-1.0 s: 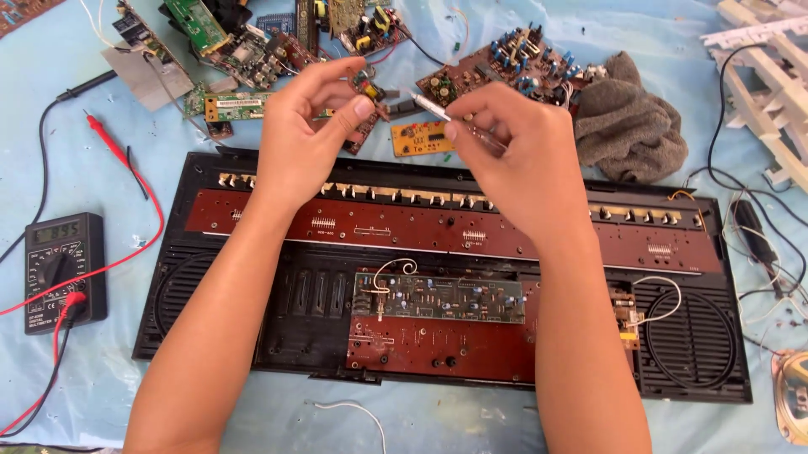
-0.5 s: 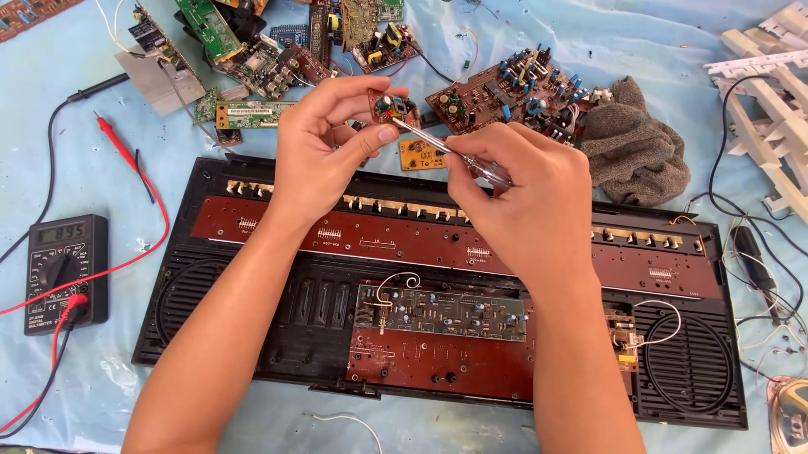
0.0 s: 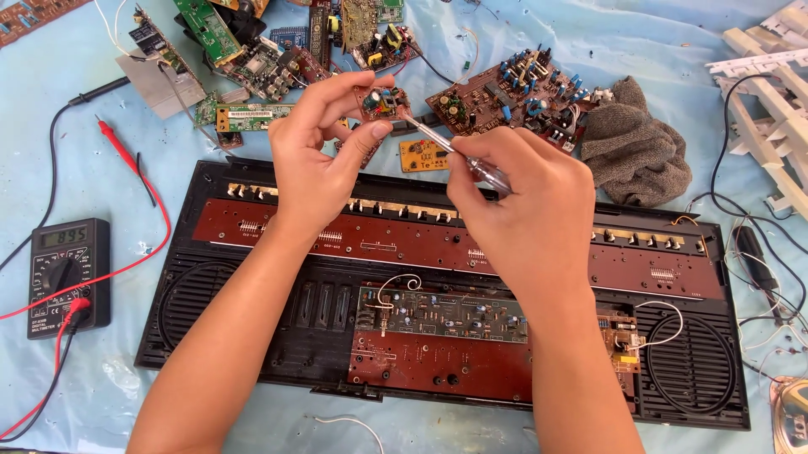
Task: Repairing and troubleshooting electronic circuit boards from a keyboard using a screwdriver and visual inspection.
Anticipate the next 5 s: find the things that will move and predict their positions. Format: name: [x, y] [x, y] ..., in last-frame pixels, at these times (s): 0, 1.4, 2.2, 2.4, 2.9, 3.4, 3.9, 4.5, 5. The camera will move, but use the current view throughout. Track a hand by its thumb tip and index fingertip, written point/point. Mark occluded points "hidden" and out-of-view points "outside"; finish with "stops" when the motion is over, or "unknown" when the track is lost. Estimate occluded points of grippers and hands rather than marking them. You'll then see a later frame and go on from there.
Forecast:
small brown circuit board: [384, 103] [390, 109] [377, 105] [378, 101] [371, 95] [419, 134] [456, 192] [478, 191] [425, 118]
clear-handled screwdriver: [457, 154] [460, 163] [451, 169] [444, 177] [420, 158] [621, 68] [542, 167] [585, 170] [537, 170]
left hand: [387, 127]/[368, 78] [396, 133]/[377, 81] [386, 130]/[352, 89] [383, 123]/[354, 92] [378, 112]/[352, 92] [417, 167]/[384, 88] [436, 223]/[421, 141] [452, 227]/[439, 137] [407, 186]/[365, 88]
right hand: [459, 163]/[463, 145] [462, 174]/[460, 152] [448, 180]/[448, 157] [432, 185]/[423, 136] [433, 176]/[425, 129] [606, 142]/[640, 94] [509, 215]/[517, 185] [524, 198]/[546, 178] [554, 200]/[583, 163]

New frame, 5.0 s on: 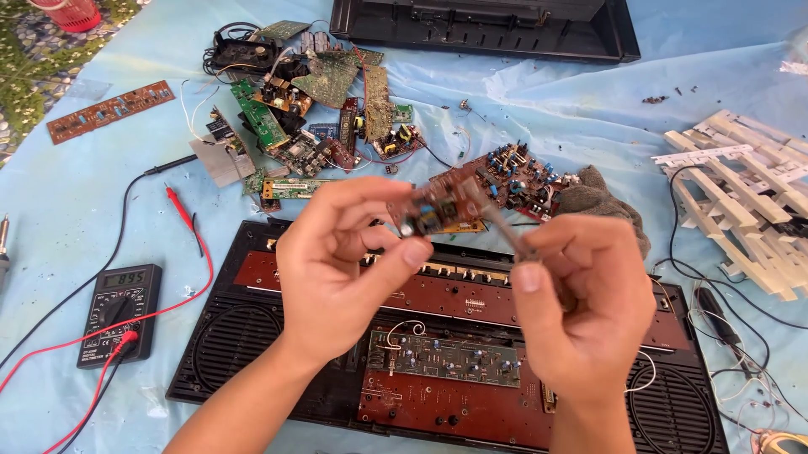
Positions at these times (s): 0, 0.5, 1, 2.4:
small brown circuit board: [437, 206] [402, 176] stops
clear-handled screwdriver: [515, 242] [497, 272] [494, 275] [492, 284]
left hand: [423, 250]/[399, 186] [392, 232]/[359, 184] [392, 229]/[354, 184] [394, 232]/[355, 195]
right hand: [528, 264]/[545, 238] [491, 291]/[515, 265] [490, 293]/[512, 265] [488, 300]/[506, 274]

